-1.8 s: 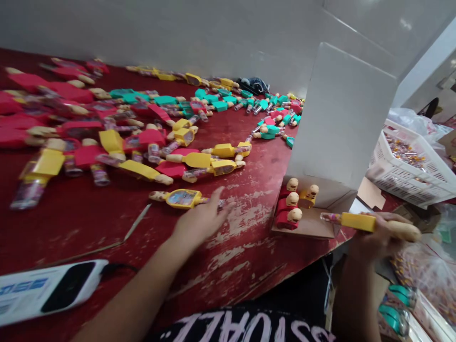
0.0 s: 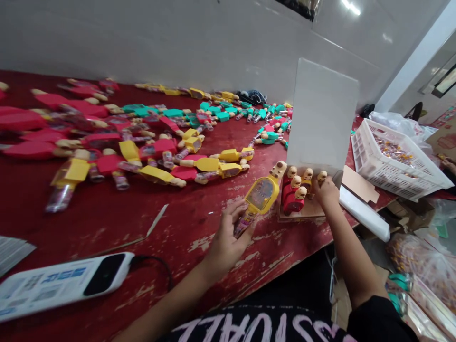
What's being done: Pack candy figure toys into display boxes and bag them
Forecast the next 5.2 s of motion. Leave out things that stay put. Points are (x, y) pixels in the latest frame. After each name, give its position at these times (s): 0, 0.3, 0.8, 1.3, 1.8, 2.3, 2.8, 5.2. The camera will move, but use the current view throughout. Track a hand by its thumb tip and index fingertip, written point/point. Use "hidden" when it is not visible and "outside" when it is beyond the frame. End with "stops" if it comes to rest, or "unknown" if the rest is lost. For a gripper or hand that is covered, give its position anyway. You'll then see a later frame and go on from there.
white cardboard display box: (315, 161) (315, 161) (316, 160) (313, 157) (309, 154) stops
yellow candy figure toy: (261, 195) (272, 194) (334, 198) (304, 190) (298, 180) (296, 182) (299, 185) (299, 185)
yellow candy figure toy: (230, 170) (230, 170) (230, 170) (230, 170) (230, 170) (232, 169) (313, 223) (299, 196)
yellow candy figure toy: (207, 164) (207, 164) (207, 164) (207, 164) (207, 164) (207, 164) (207, 164) (315, 207)
left hand: (254, 220)/(241, 202) (260, 222)/(260, 207) (281, 214)/(278, 193) unknown

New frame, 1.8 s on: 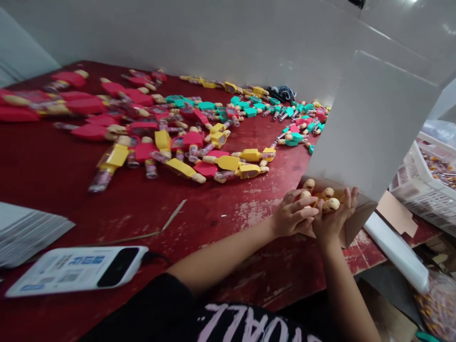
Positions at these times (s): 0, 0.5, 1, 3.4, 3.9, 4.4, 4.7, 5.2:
yellow candy figure toy: (249, 171) (252, 172) (342, 282) (320, 219) stops
yellow candy figure toy: (228, 163) (228, 163) (228, 163) (337, 232) (303, 233) (322, 250) (325, 256) (333, 258)
left hand: (312, 220)/(317, 213) (246, 185)/(242, 173) (317, 292)/(328, 259) unknown
right hand: (321, 200)/(347, 188) (317, 200)/(341, 187) (364, 258)/(367, 250) (390, 240)/(382, 242) (312, 238)/(323, 239) (354, 251)/(351, 251) (347, 255)/(345, 255) (356, 255)/(346, 250)

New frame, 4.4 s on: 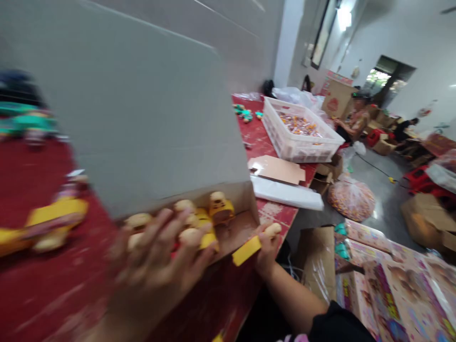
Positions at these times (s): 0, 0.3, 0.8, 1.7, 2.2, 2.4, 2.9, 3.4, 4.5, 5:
yellow candy figure toy: (247, 251) (250, 254) (248, 255) outside outside outside outside outside outside outside
left hand: (206, 248)/(208, 239) (236, 295)/(240, 274) outside/(222, 331) outside outside outside outside outside outside outside
right hand: (259, 235)/(259, 235) (261, 239)/(262, 239) (266, 233)/(259, 236) outside/(227, 337) outside/(222, 341) outside outside outside outside outside

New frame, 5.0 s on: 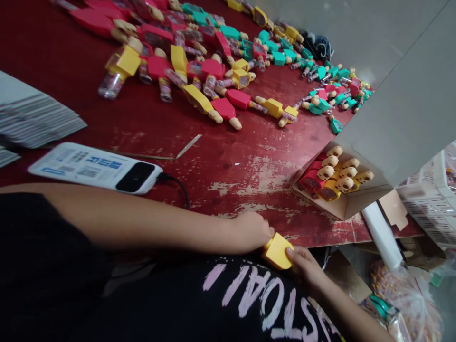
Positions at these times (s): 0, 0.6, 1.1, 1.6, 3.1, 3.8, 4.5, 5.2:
yellow candy figure toy: (279, 251) (285, 246) (286, 248) (281, 249) (352, 199) (351, 192) (360, 193) (360, 193)
yellow candy figure toy: (274, 108) (274, 108) (274, 108) (274, 108) (274, 108) (274, 108) (339, 232) (343, 247)
left hand: (260, 237)/(263, 239) (261, 244)/(262, 240) (267, 236)/(270, 232) (267, 230)/(268, 232) (299, 185)/(293, 176) (292, 120)/(287, 114) (285, 266)/(294, 228) (320, 264)/(311, 240)
right hand: (287, 247)/(276, 261) (294, 253)/(285, 248) (293, 249)/(284, 250) (290, 238)/(275, 256) (361, 200)/(376, 207) (349, 187)/(361, 188) (413, 278)/(378, 208) (374, 255)/(360, 246)

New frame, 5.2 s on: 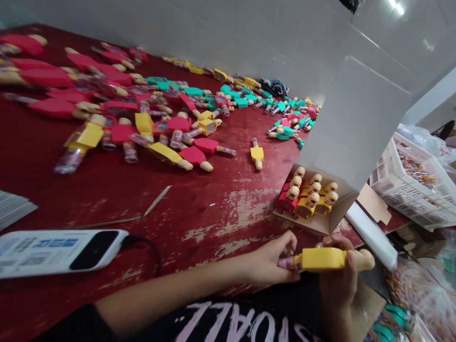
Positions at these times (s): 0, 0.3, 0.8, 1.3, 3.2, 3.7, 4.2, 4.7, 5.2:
white cardboard display box: (335, 163) (335, 163) (334, 162) (335, 165) hidden hidden (230, 137) stops
yellow candy figure toy: (323, 259) (340, 288) (323, 228) (323, 217) hidden (244, 210) (244, 210) hidden hidden
green candy figure toy: hidden hidden hidden hidden hidden (301, 168) (303, 196) (339, 200) (256, 190)
left hand: (300, 285)/(292, 262) (311, 305)/(308, 267) (282, 213)/(278, 191) (274, 209)/(277, 196) unknown
right hand: (345, 257)/(333, 253) (362, 277)/(357, 285) (335, 221)/(338, 229) (332, 207)/(341, 203) (286, 138)/(288, 138) (298, 168)/(299, 162) (295, 219)/(295, 192) (348, 192)/(343, 189) (271, 191)/(271, 192)

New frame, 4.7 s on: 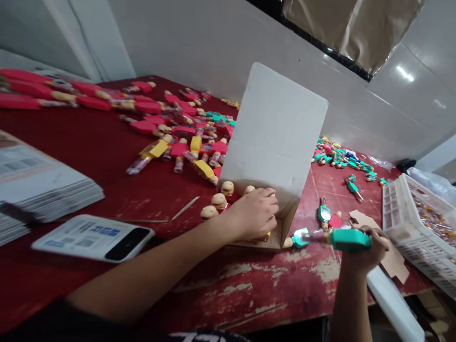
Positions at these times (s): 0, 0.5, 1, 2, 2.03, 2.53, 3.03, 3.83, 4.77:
green candy figure toy: (349, 239) (274, 216) (274, 203) (270, 212) (269, 212) (279, 203) stops
green candy figure toy: (301, 238) (301, 238) (301, 238) (301, 238) (301, 238) (301, 238) (330, 249) (279, 215) (280, 220)
green candy figure toy: (324, 214) (324, 214) (324, 214) (324, 214) (324, 214) (324, 214) (324, 214) (324, 214) (336, 257)
left hand: (276, 218)/(275, 218) (267, 220)/(270, 219) (265, 221)/(288, 210) (268, 219)/(276, 205) (268, 219)/(276, 205) (268, 216)/(288, 201) (268, 218)/(289, 202) (270, 223)/(291, 212) (269, 220)/(291, 210)
right hand: (358, 232)/(354, 229) (284, 218)/(285, 220) (281, 208)/(282, 206) (276, 213)/(278, 215) (277, 213)/(279, 216) (303, 225)/(297, 211) (337, 238)/(334, 239) (293, 215)/(305, 207) (373, 250)/(358, 253)

